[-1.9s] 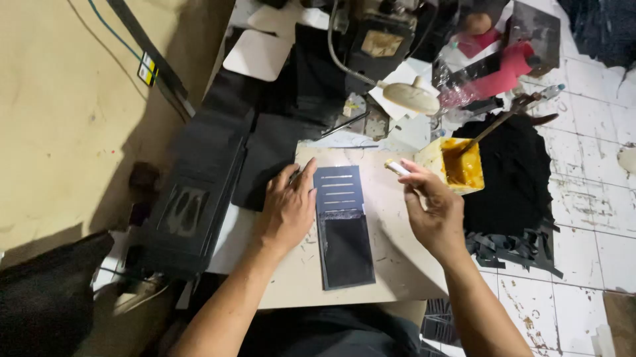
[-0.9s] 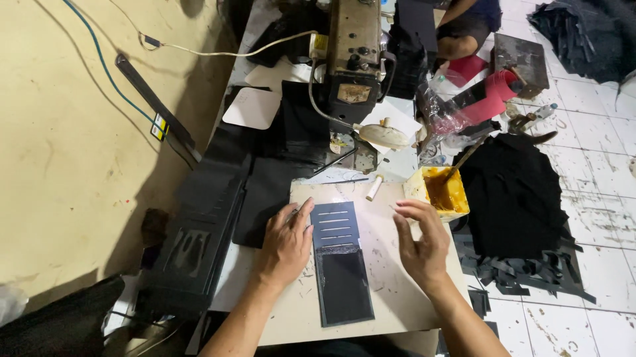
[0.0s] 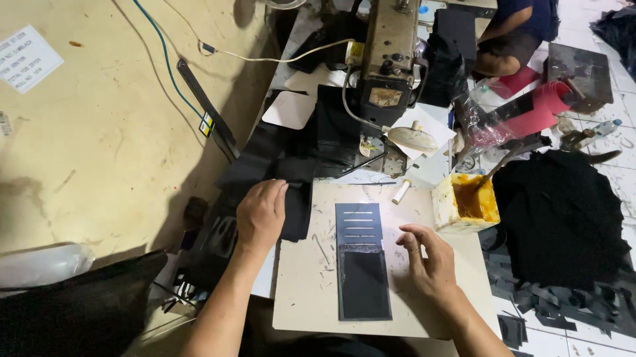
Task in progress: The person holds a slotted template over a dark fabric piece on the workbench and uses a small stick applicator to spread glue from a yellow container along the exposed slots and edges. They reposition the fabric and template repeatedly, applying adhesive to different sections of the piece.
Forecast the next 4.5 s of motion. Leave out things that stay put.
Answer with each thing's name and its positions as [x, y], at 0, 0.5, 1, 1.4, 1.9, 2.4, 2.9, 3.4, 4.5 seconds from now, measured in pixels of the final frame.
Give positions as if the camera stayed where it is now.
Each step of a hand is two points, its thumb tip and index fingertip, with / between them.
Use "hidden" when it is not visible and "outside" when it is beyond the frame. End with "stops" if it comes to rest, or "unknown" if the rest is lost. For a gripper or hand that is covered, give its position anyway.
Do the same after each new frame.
black rectangular fabric piece: [296, 195] [301, 189] [306, 165] [387, 221] [355, 313] [358, 285] [360, 276] [360, 295] [356, 277]
left hand: [285, 187]/[282, 181] [307, 192]/[304, 179] [305, 214]/[296, 191] [317, 240]/[311, 209] [355, 319]/[361, 316] [358, 291]/[363, 263] [355, 279]/[360, 265] [346, 282]/[338, 293] [335, 272]/[326, 279]
right hand: [405, 238]/[402, 228] [314, 207]/[305, 159] [335, 167]/[336, 144] [412, 220]/[396, 199] [438, 317]/[405, 261] [378, 284]/[397, 233] [390, 265]/[397, 224] [377, 280]/[399, 238] [373, 257]/[398, 219]

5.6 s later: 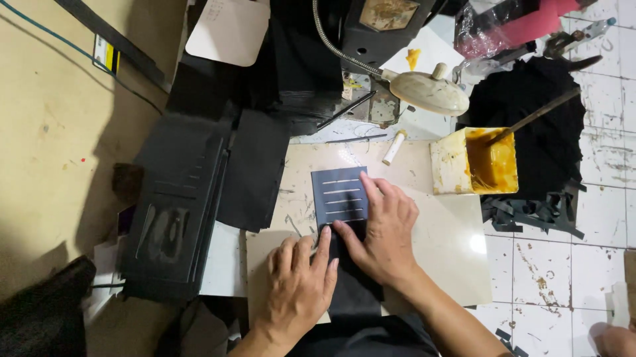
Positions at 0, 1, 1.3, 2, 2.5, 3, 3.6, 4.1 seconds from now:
small white glue applicator stick: [395, 148] [395, 148] [395, 148] [395, 148] [395, 148] [395, 148] [403, 145] [524, 155]
blue-gray slotted template panel: [342, 212] [342, 212] [342, 212] [342, 212] [354, 211] [354, 218] [351, 244] [354, 228]
black rectangular fabric piece: [354, 279] [354, 279] [354, 279] [354, 279] [364, 281] [363, 290] [294, 273] [275, 245]
left hand: [337, 262]/[326, 228] [372, 271]/[353, 224] outside/[406, 353] [311, 260]/[296, 218] [345, 248]/[344, 221] [351, 266]/[349, 236] [335, 250]/[343, 228] [337, 234]/[337, 208]
right hand: [337, 224]/[364, 173] [357, 206]/[373, 153] [356, 196]/[354, 146] [383, 180]/[383, 146] [385, 241]/[410, 182] [374, 252]/[388, 190] [375, 150]/[377, 144] [520, 158]/[526, 141]

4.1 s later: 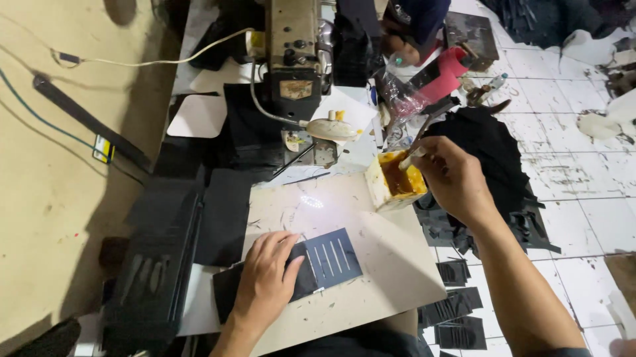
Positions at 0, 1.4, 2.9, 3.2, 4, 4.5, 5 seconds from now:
small white glue applicator stick: [411, 159] [395, 221] [317, 250] [314, 249] [312, 246] [314, 272] [308, 231]
left hand: [300, 259]/[296, 236] [289, 256]/[283, 238] [293, 252]/[288, 236] stops
right hand: [418, 163]/[417, 150] [424, 224]/[414, 210] [324, 253]/[313, 242] [321, 250]/[310, 240] [317, 247]/[310, 239] [320, 271]/[315, 268] [313, 232]/[304, 225]

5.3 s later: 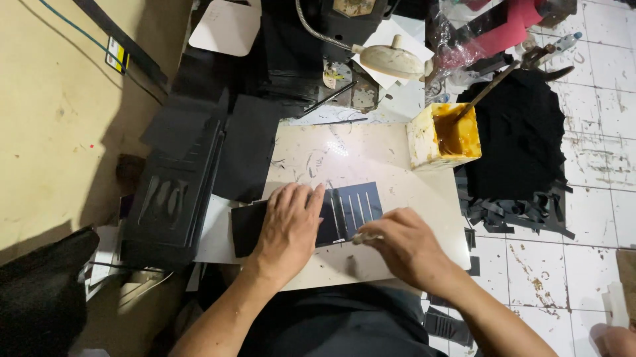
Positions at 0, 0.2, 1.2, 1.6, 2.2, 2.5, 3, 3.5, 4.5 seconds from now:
small white glue applicator stick: [367, 238] [442, 178] [437, 200] [371, 187] [368, 214] [374, 243] [324, 196] [325, 226] [382, 129]
blue-gray slotted template panel: [347, 212] [347, 212] [339, 182] [329, 182] stops
black rectangular fabric piece: [257, 226] [257, 226] [339, 242] [335, 244] [335, 244] [335, 244] [335, 244] [335, 244] [337, 239]
left hand: [318, 216]/[321, 184] [318, 218]/[320, 184] [323, 212]/[318, 182] [300, 187]/[304, 168] [309, 178]/[310, 141] [304, 179]/[304, 141] [308, 183]/[305, 143] [310, 181]/[307, 141] [329, 292]/[336, 277]
right hand: [371, 241]/[365, 227] [457, 182]/[456, 168] [447, 199]/[437, 189] [371, 189]/[368, 174] [370, 216]/[367, 201] [377, 250]/[367, 230] [328, 200]/[323, 187] [327, 226]/[325, 217] [381, 152]/[381, 140]

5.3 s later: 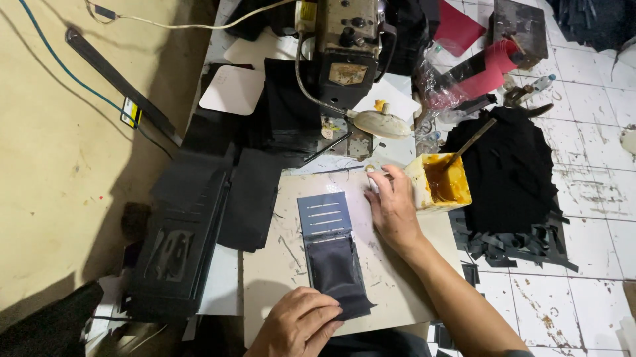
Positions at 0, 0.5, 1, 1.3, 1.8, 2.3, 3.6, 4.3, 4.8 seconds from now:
black rectangular fabric piece: [336, 278] [335, 270] [332, 267] stops
left hand: [339, 324]/[340, 315] [327, 286]/[327, 285] [315, 263]/[306, 273] [315, 258]/[305, 269] [313, 260]/[303, 272] [322, 276]/[314, 247] [292, 259]/[307, 239] [364, 288]/[344, 240] outside/[377, 354]
right hand: [369, 192]/[370, 171] [360, 280]/[358, 242] [350, 253]/[353, 217] [347, 249]/[352, 214] [348, 246]/[364, 205] [348, 244]/[364, 205] [324, 247]/[335, 199] [346, 226]/[343, 180] [315, 235]/[317, 184]

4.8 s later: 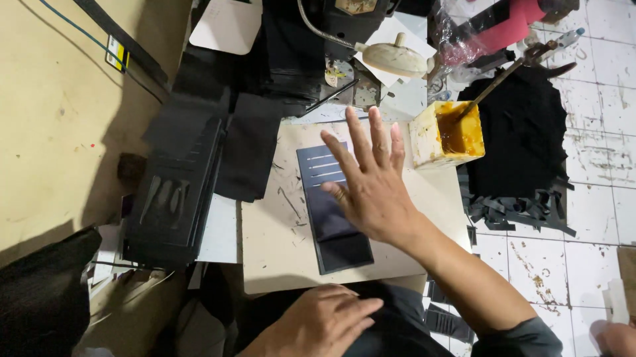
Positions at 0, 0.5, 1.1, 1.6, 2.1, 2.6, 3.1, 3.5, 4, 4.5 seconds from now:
blue-gray slotted template panel: [323, 179] [327, 185] [342, 186] [347, 188] [339, 180] [350, 187] [351, 194] [353, 198] [345, 199] [342, 209]
black rectangular fabric piece: [332, 213] [342, 219] [348, 224] [349, 226] [346, 219] [344, 225] [348, 234] [341, 234] [335, 243] [311, 228]
left hand: [367, 322]/[377, 300] [295, 234]/[283, 201] [325, 216]/[291, 179] [329, 198]/[287, 165] [338, 189]/[316, 144] [338, 188]/[335, 171] [343, 228]/[351, 211] [336, 224]/[342, 213] [335, 222]/[339, 219] [327, 210]/[325, 184]
right hand: [321, 183]/[326, 130] [416, 160]/[366, 122] [447, 187]/[402, 146] [446, 196]/[401, 154] [448, 195]/[397, 152] [389, 184]/[408, 151] [372, 196]/[372, 165] [393, 210]/[436, 185] [355, 230]/[359, 207] [374, 144]/[387, 128]

